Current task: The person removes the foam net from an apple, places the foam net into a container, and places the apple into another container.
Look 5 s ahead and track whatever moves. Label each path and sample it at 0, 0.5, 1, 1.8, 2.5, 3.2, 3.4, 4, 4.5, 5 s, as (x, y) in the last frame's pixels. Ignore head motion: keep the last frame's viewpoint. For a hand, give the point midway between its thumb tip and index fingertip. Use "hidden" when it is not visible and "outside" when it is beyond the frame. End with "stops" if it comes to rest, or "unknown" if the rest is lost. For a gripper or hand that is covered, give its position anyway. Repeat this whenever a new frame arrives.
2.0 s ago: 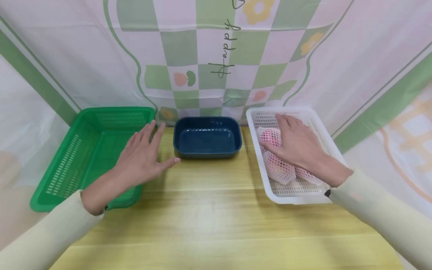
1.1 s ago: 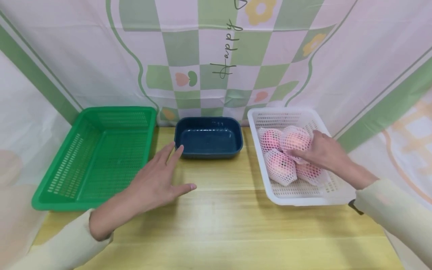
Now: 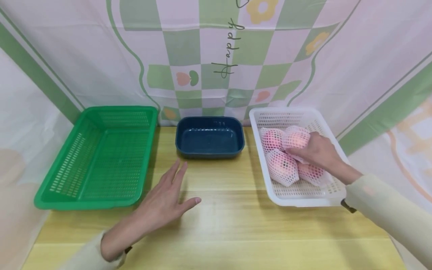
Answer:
red apple: (297, 141) (298, 136) (268, 142) (220, 177) (208, 191) stops
white foam net: (296, 140) (297, 135) (266, 141) (219, 176) (207, 191) stops
left hand: (201, 180) (197, 179) (193, 180) (193, 183) (196, 188) unknown
right hand: (306, 148) (307, 139) (277, 145) (232, 177) (220, 192) (219, 194) (220, 195) (223, 197) (220, 196) (219, 194)

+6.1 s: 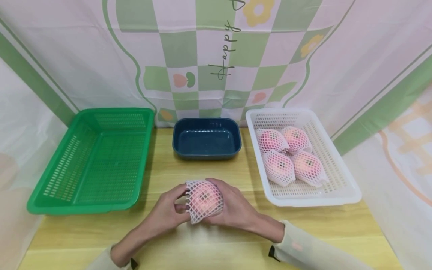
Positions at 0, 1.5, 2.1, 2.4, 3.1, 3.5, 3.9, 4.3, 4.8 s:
red apple: (205, 200) (200, 197) (197, 197) (195, 196) (192, 193) (192, 194) (192, 195) stops
white foam net: (204, 200) (203, 199) (200, 198) (199, 196) (200, 193) (200, 193) (200, 193) (195, 188) (200, 144)
left hand: (204, 201) (204, 200) (202, 201) (201, 198) (200, 193) (202, 195) (203, 195) (205, 199) (204, 195)
right hand: (214, 199) (218, 198) (221, 196) (224, 194) (229, 187) (225, 188) (220, 189) (219, 178) (223, 138)

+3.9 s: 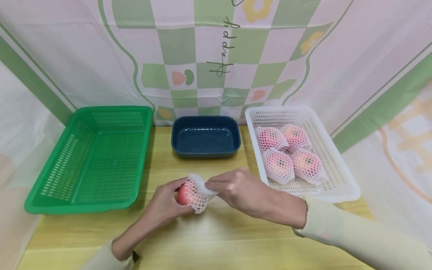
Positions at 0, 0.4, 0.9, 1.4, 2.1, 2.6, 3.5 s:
red apple: (192, 194) (191, 195) (190, 197) (180, 192) (135, 150) (114, 125) (109, 121)
white foam net: (199, 192) (194, 186) (199, 142) (202, 118) (206, 120) (208, 125) (216, 130)
left hand: (203, 193) (204, 198) (203, 194) (193, 190) (144, 145) (123, 120) (116, 116)
right hand: (219, 188) (218, 176) (222, 136) (223, 111) (223, 110) (225, 117) (237, 125)

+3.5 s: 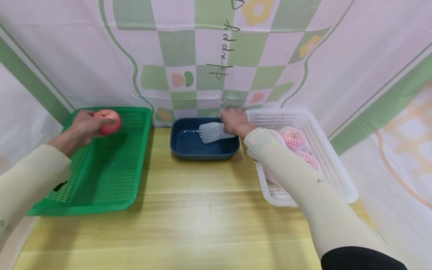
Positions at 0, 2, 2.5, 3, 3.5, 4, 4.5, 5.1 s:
red apple: (107, 121) hidden hidden (103, 135) stops
red apple: (270, 174) (270, 174) (275, 165) (275, 165) (274, 164) (274, 164) (274, 162) (272, 150)
white foam net: (271, 176) (271, 176) (275, 167) (275, 167) (273, 165) (272, 164) (272, 164) (271, 151)
right hand: (236, 127) (285, 152) (287, 163) (286, 165) (284, 171) (282, 170) (282, 168) (285, 154)

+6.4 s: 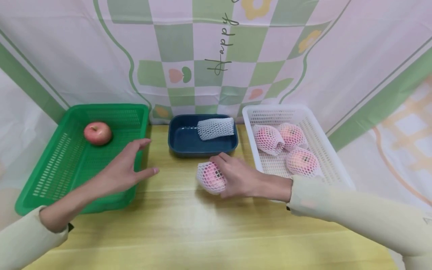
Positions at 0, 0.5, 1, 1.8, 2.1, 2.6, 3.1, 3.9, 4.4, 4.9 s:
red apple: (213, 177) (205, 185) (204, 189) (208, 188) (211, 188) stops
white foam net: (211, 178) (203, 186) (202, 190) (206, 189) (209, 188) stops
left hand: (164, 153) (176, 167) (181, 173) (182, 176) (183, 177) (186, 181) (191, 186) (194, 187) (191, 185) (195, 188)
right hand: (225, 178) (216, 187) (215, 191) (220, 184) (226, 180) (227, 189) (222, 189) stops

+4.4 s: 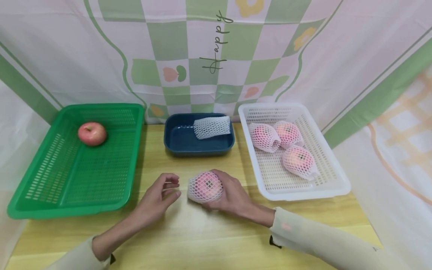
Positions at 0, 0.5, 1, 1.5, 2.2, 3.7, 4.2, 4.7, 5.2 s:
red apple: (207, 187) (208, 186) (209, 189) (208, 190) (204, 191) (194, 191) (187, 190) (178, 185) (156, 165)
white foam net: (205, 187) (206, 187) (207, 190) (206, 192) (205, 192) (205, 191) (212, 184) (217, 154) (211, 127)
left hand: (188, 185) (192, 188) (202, 188) (206, 191) (210, 191) (205, 191) (201, 189) (189, 183) (166, 161)
right hand: (215, 188) (217, 188) (218, 190) (217, 191) (212, 192) (226, 191) (232, 181) (235, 154) (230, 128)

